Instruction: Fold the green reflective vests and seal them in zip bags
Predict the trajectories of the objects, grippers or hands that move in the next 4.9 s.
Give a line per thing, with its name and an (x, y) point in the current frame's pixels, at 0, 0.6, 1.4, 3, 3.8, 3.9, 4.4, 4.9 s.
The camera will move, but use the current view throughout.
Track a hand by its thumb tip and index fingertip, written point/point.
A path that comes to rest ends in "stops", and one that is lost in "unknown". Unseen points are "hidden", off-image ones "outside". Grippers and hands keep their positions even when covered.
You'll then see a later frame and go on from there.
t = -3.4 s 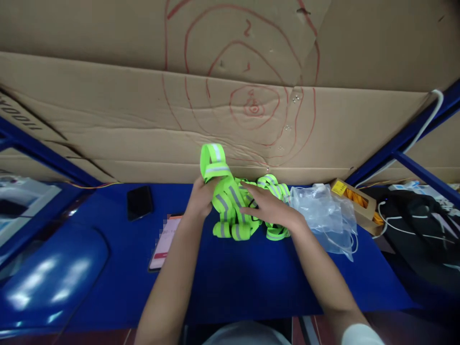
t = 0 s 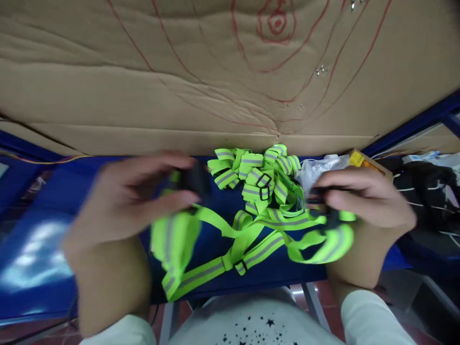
green reflective strap vest: (234, 247) (245, 233) (240, 232) (239, 210) (241, 217) (244, 214) (249, 206) (251, 205)
left hand: (220, 204)/(220, 181) (250, 212)/(255, 194) (252, 203)/(255, 152) (241, 180)/(245, 172) (264, 202)/(261, 189) (266, 204)/(265, 188) (270, 217)/(272, 191) (271, 206)/(269, 196)
right hand: (329, 199)/(315, 203) (270, 201)/(273, 207) (256, 181)/(248, 172) (254, 180)/(233, 178) (252, 188)/(247, 174) (252, 180)/(252, 178) (266, 167)/(267, 165) (270, 172)/(261, 157)

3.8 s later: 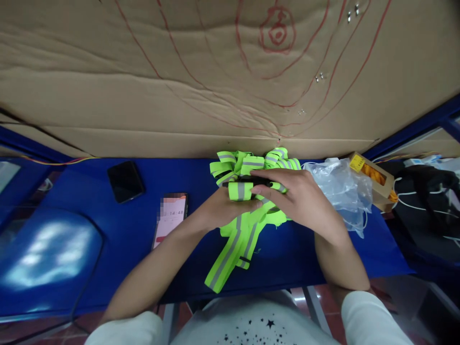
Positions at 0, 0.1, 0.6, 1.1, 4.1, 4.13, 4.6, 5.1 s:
green reflective strap vest: (243, 218) (246, 216) (250, 207) (252, 206) (277, 189) (276, 189) (280, 187) (280, 183)
left hand: (265, 204)/(263, 191) (267, 206)/(266, 190) (271, 218)/(273, 193) (272, 208)/(270, 198) (255, 223)/(271, 220) (253, 224)/(270, 223) (267, 243)/(274, 235) (259, 232)/(265, 218)
right hand: (253, 190)/(249, 177) (254, 182)/(254, 180) (267, 169)/(268, 167) (271, 174)/(262, 160) (319, 138)/(288, 156) (318, 135)/(287, 157) (316, 122)/(292, 145) (322, 125)/(289, 159)

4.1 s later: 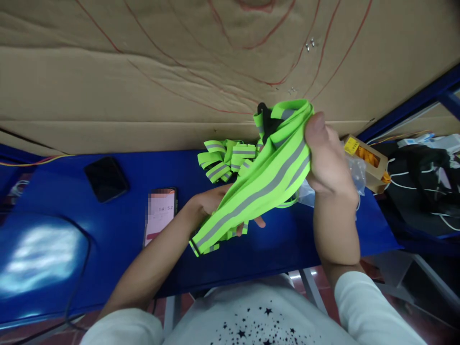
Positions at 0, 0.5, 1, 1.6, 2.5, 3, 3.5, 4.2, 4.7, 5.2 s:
green reflective strap vest: (263, 177) (269, 175) (269, 170) (238, 194) (130, 142) (63, 109) (106, 125) (241, 195) (246, 190) (233, 199)
left hand: (240, 216)/(261, 213) (259, 233)/(268, 223) (251, 222)/(256, 208) (242, 218)/(247, 193) (120, 158)/(147, 168) (47, 101)/(84, 99) (108, 118)/(127, 110) (255, 218)/(244, 220) (258, 216)/(265, 217) (254, 207)/(259, 206)
right hand: (307, 109)/(274, 140) (304, 94)/(278, 126) (311, 98)/(277, 142) (230, 171)/(233, 143) (230, 210)/(217, 208) (241, 185)/(231, 180) (251, 210)/(239, 188) (230, 220)/(214, 158) (240, 166)/(238, 167) (222, 193)/(219, 168)

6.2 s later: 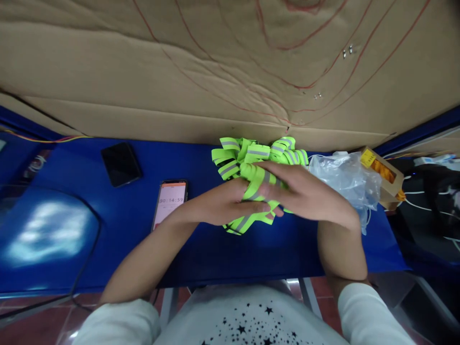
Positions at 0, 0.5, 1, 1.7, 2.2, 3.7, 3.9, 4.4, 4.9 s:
green reflective strap vest: (255, 196) (267, 191) (259, 190) (261, 189) (262, 188) (283, 209) (273, 223) (259, 224) (242, 232)
left hand: (271, 210)/(269, 217) (278, 217)/(289, 212) (276, 202)/(281, 209) (268, 221)/(284, 204) (271, 225)/(273, 209) (255, 243)/(246, 212) (268, 237)/(256, 203) (258, 232)/(251, 212) (238, 238)/(231, 218)
right hand: (250, 185)/(251, 175) (262, 168)/(270, 167) (259, 161)/(257, 158) (255, 161)/(253, 149) (255, 171)/(265, 179) (286, 211)/(293, 200) (272, 228)/(274, 210) (264, 239)/(257, 207) (317, 181)/(320, 181)

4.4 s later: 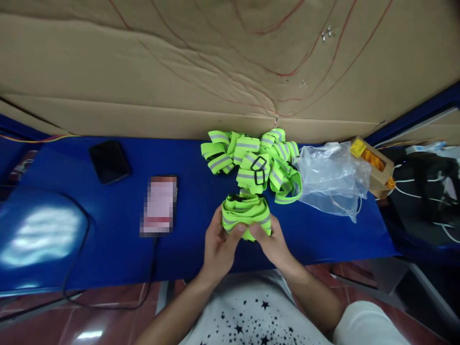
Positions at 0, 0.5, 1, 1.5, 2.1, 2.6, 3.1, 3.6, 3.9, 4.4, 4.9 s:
green reflective strap vest: (246, 215) (230, 225) (245, 243) (238, 235) (235, 228) (231, 220) (232, 218) (236, 208) (227, 218) (238, 206) (229, 212)
clear plastic zip bag: (327, 172) (324, 174) (242, 186) (242, 187) (240, 179) (235, 184) (214, 184) (202, 180) (202, 191) (214, 196) (212, 211)
left hand: (244, 223)/(238, 204) (226, 230)/(220, 211) (240, 249)/(240, 225) (237, 235)/(236, 221) (235, 224)/(232, 207) (229, 220)/(226, 215) (211, 231)/(220, 206) (225, 218)/(230, 202) (223, 223)/(221, 203) (245, 222)/(238, 206) (242, 222)/(236, 203)
right hand: (249, 228)/(244, 199) (307, 172)/(310, 172) (258, 218)/(247, 212) (258, 226)/(242, 219) (253, 227)/(236, 218) (250, 233)/(242, 217) (239, 233)/(240, 215) (244, 216)/(242, 208) (237, 231)/(235, 214) (245, 216)/(250, 201) (240, 219)/(249, 199)

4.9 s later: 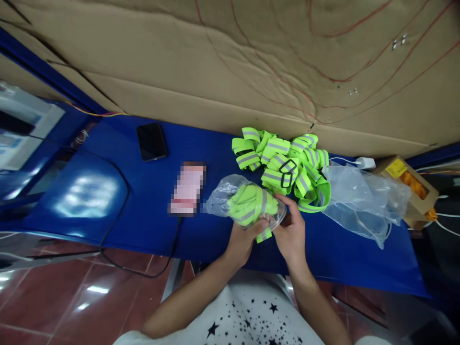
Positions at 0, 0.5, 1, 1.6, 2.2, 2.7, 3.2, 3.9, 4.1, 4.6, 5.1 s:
green reflective strap vest: (253, 207) (250, 200) (261, 217) (252, 228) (247, 221) (246, 220) (248, 219) (246, 222) stops
clear plastic zip bag: (243, 202) (246, 201) (264, 222) (252, 220) (249, 214) (248, 213) (250, 212) (247, 217) stops
left hand: (267, 219)/(259, 200) (264, 216)/(263, 206) (278, 273)/(279, 259) (259, 204)/(265, 200) (253, 196)/(260, 199) (250, 190)/(256, 192) (243, 183)/(256, 189) (249, 194)/(255, 195) (249, 196)/(256, 194) (248, 192)/(257, 194) (251, 197)/(256, 196)
right hand: (263, 216)/(274, 199) (259, 220)/(272, 202) (279, 224)/(289, 217) (274, 206)/(278, 209) (277, 199)/(280, 204) (277, 196)/(280, 200) (280, 199)/(285, 201) (271, 202)/(275, 205) (270, 204)/(273, 204) (275, 202)/(276, 202) (272, 205)/(273, 205)

